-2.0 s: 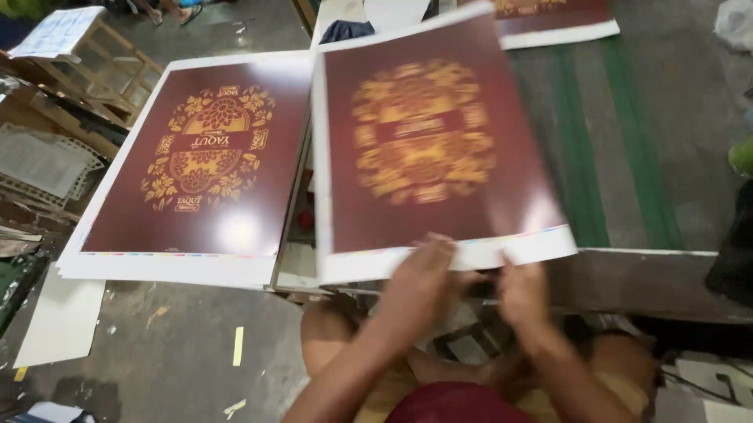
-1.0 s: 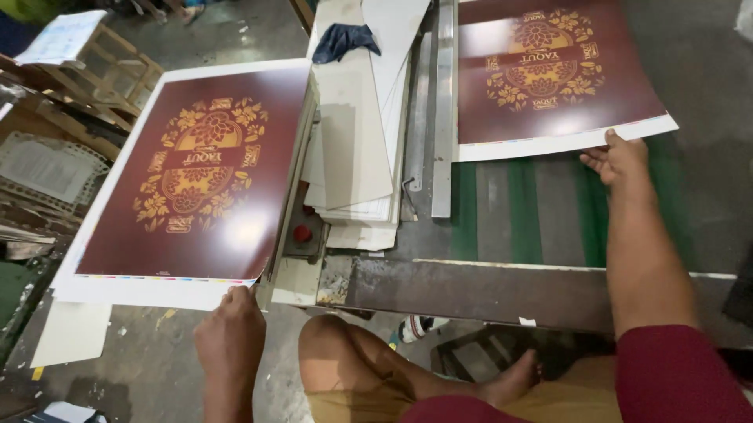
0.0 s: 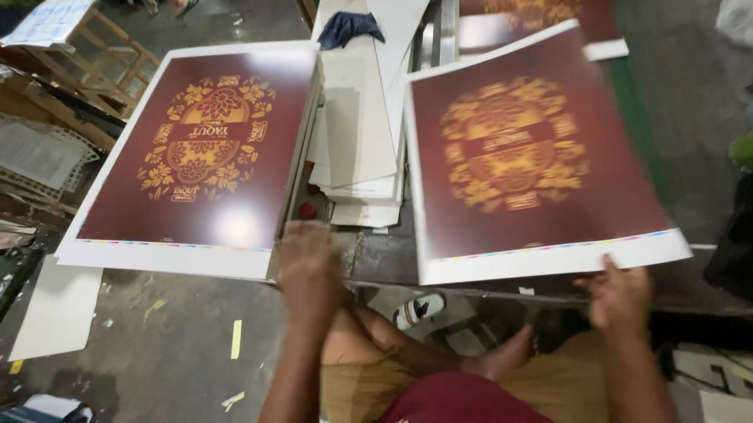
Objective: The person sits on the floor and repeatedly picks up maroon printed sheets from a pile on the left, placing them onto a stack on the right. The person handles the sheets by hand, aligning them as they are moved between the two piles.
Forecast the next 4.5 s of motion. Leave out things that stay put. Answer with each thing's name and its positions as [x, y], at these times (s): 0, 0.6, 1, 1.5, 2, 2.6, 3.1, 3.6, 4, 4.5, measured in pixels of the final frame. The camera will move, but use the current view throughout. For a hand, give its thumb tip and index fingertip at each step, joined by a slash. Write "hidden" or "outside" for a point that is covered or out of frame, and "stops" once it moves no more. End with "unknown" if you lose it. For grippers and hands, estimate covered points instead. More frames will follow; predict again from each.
maroon printed sheet: [518, 150] [560, 117] [557, 74] [592, 38] [592, 38] [592, 38] hidden hidden hidden hidden
maroon printed sheet: [204, 143] [204, 143] [233, 123] [299, 159] [459, 176] [564, 161] [569, 105] [549, 80] [549, 80] hidden
maroon printed sheet: hidden hidden hidden [182, 177] [182, 177] [224, 139] [245, 135] [224, 136] [357, 136] [552, 160]
maroon printed sheet: hidden hidden hidden hidden hidden hidden hidden [299, 144] [299, 144] [283, 137]
left hand: [343, 251]/[327, 234] [271, 255]/[240, 247] [244, 263]/[241, 273] [316, 248]/[319, 241] [417, 271]/[408, 251] [296, 263]/[264, 236] [290, 247]/[284, 248] [244, 214]/[239, 218] [457, 263]/[452, 241] [328, 263]/[307, 219]
right hand: [607, 256]/[615, 243] [627, 215]/[632, 207] [609, 171]/[615, 169] [484, 264]/[479, 245] [526, 264]/[527, 251] [643, 273]/[647, 260] [616, 188]/[614, 182] [544, 242]/[540, 228] [435, 278]/[434, 268] [638, 282]/[643, 269]

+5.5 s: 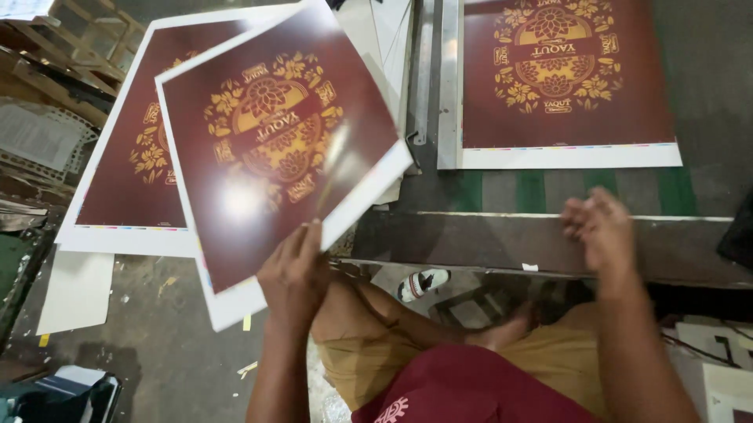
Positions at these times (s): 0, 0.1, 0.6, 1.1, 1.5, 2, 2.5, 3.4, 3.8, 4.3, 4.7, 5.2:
maroon printed sheet: [275, 135] [295, 134] [438, 167] [559, 183] [547, 180] outside outside outside outside outside hidden hidden
maroon printed sheet: [132, 143] [132, 143] [132, 143] [132, 143] [172, 168] [175, 160] [292, 194] [594, 138] [578, 136] [563, 97] [557, 61] [557, 61]
maroon printed sheet: hidden hidden hidden hidden hidden hidden [143, 193] [211, 140] [214, 135] [217, 137] [199, 147] [391, 123]
left hand: [314, 247]/[313, 222] [349, 258]/[348, 229] [375, 255]/[371, 231] [275, 226]/[232, 214] [258, 230]/[241, 247] [237, 227]/[231, 241] [397, 260]/[390, 268] [308, 239]/[271, 230] [288, 238]/[284, 246] [299, 241]/[294, 252] [285, 237]/[285, 248] [506, 253]/[499, 233]
right hand: [587, 202]/[592, 190] [546, 225]/[541, 212] [551, 249]/[556, 235] [673, 285]/[687, 267] [619, 236]/[625, 226] [602, 243]/[601, 226] [434, 309]/[431, 267] [684, 260]/[692, 245] [656, 260]/[659, 242] [628, 201]/[629, 190] [627, 173]/[621, 171] [476, 261]/[476, 253]

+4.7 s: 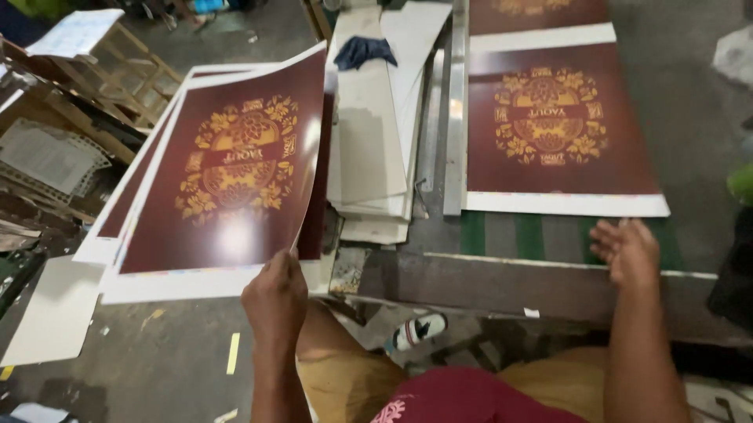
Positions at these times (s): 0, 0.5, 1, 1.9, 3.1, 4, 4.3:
maroon printed sheet: [233, 165] [401, 158] [572, 168] [560, 142] [549, 56] hidden hidden
maroon printed sheet: [315, 211] [315, 211] [239, 156] [269, 158] [530, 180] [568, 175] [564, 142]
left hand: [294, 255]/[292, 266] [501, 285]/[495, 266] [327, 261]/[289, 227] [313, 272]/[309, 252] [349, 282]/[320, 240] [329, 270]/[319, 249] [306, 253]/[305, 241]
right hand: [617, 222]/[612, 220] [473, 297]/[473, 289] [647, 280]/[651, 272] [624, 233]/[624, 227] [627, 286]/[633, 277] [660, 284]/[667, 274] [652, 233]/[656, 227]

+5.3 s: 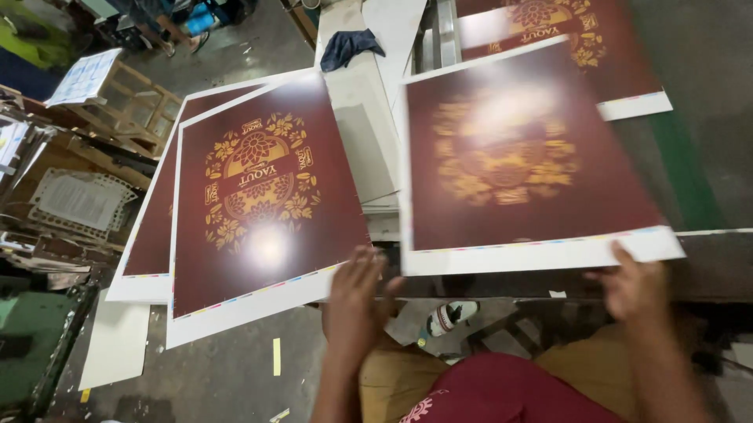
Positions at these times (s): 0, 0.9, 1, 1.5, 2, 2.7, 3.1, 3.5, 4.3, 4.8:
maroon printed sheet: [509, 150] [568, 172] [562, 163] [531, 111] [531, 111] [531, 111] hidden hidden hidden hidden
maroon printed sheet: [261, 188] [265, 189] [266, 189] [276, 207] [378, 207] [492, 169] [534, 155] [577, 141] [572, 121] [572, 121]
maroon printed sheet: [153, 211] [153, 211] [153, 211] [153, 211] [153, 211] [153, 211] [255, 191] [315, 222] [439, 198] [571, 194]
left hand: [402, 284]/[381, 260] [329, 280]/[324, 267] [330, 279]/[324, 266] [377, 290]/[367, 277] [475, 312]/[459, 285] [297, 284]/[264, 272] [265, 267]/[263, 284] [343, 275]/[337, 292] [514, 312]/[508, 285] [294, 276]/[242, 272]
right hand: [614, 245]/[621, 231] [702, 273]/[704, 269] [693, 252]/[699, 244] [626, 260]/[623, 250] [534, 263]/[527, 252] unknown

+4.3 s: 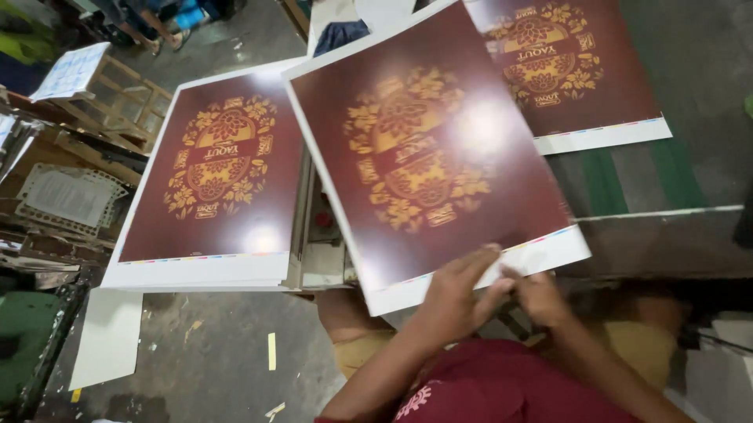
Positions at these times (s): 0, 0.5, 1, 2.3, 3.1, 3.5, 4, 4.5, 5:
maroon printed sheet: [420, 155] [553, 169] [563, 183] [463, 121] [463, 121] hidden hidden hidden hidden
maroon printed sheet: [219, 162] [219, 162] [196, 198] [362, 216] [547, 187] [522, 182] [465, 152] stops
maroon printed sheet: hidden hidden hidden [197, 177] [197, 177] [203, 172] [188, 187] [351, 198] [501, 174]
left hand: [498, 279]/[491, 253] [285, 256]/[232, 252] [258, 254]/[258, 263] [468, 299]/[461, 278] [275, 264]/[243, 255] [264, 258]/[259, 277] [242, 254]/[241, 268] [490, 283]/[474, 288] [295, 247]/[263, 247]
right hand: [508, 271]/[507, 259] [675, 259]/[683, 246] [662, 277]/[667, 264] [504, 288]/[500, 278] [677, 295]/[676, 286] [650, 271]/[650, 258] [624, 264]/[628, 248] [478, 306]/[473, 281] [629, 283]/[635, 261]

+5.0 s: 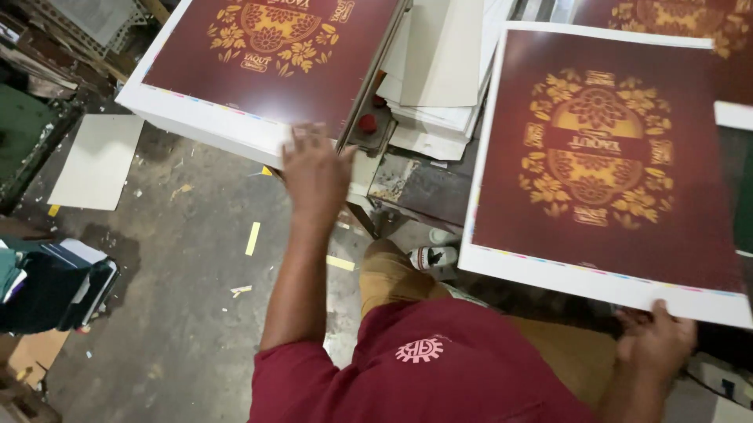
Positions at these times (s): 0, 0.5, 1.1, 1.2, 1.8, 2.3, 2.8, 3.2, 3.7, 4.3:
maroon printed sheet: [598, 150] [657, 185] [658, 132] [661, 123] [668, 66] [713, 18] [713, 18] hidden hidden hidden
maroon printed sheet: [271, 38] [289, 26] [383, 63] [386, 61] [388, 77] [464, 92] [612, 156] [655, 169] [656, 110] [682, 61]
maroon printed sheet: hidden [311, 8] [311, 8] [311, 8] [311, 8] [311, 8] [311, 8] [311, 8] [336, 25] [427, 107]
left hand: [358, 148]/[324, 136] [311, 123]/[298, 143] [422, 177]/[402, 196] [420, 180]/[400, 198] [424, 192]/[411, 203] [538, 238]/[534, 226] [369, 153]/[343, 128] [319, 166]/[289, 163] [296, 133]/[292, 155] [525, 233]/[512, 230]
right hand: [661, 301]/[675, 285] [702, 348]/[718, 335] [708, 275]/[713, 266] [709, 281]/[722, 272] [643, 178]/[674, 167] [478, 262]/[482, 233] [666, 299]/[682, 287] [702, 317]/[710, 305] [688, 224]/[694, 215] [496, 267]/[500, 237]

